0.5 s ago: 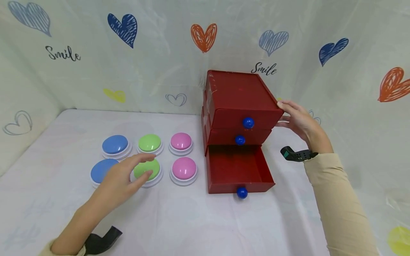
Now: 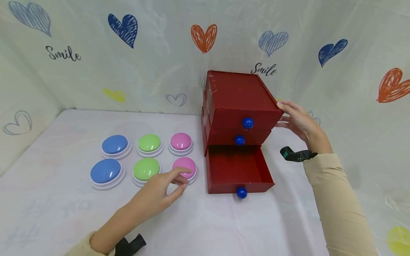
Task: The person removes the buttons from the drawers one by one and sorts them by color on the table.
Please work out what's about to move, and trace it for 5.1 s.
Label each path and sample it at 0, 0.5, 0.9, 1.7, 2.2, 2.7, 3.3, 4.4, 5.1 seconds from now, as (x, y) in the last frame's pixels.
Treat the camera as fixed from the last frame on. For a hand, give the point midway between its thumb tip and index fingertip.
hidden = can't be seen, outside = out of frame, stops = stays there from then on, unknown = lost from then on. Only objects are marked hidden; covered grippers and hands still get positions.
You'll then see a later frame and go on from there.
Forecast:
red drawer with blue knob: (239, 171) (239, 171) (239, 171) (239, 171) (240, 171) (240, 171) (240, 170) (238, 164) (237, 160)
left hand: (186, 183) (221, 199) (237, 203) (243, 202) (244, 201) (244, 199) (243, 195) (241, 182) (240, 174)

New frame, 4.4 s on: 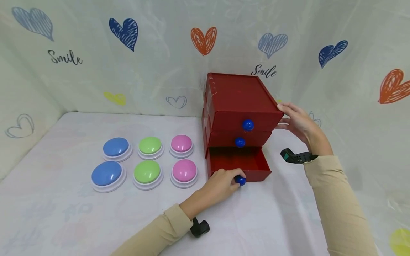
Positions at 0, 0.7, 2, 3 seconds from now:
red drawer with blue knob: (238, 166) (237, 161) (235, 154) (234, 152)
left hand: (242, 184) (240, 176) (236, 160) (235, 158)

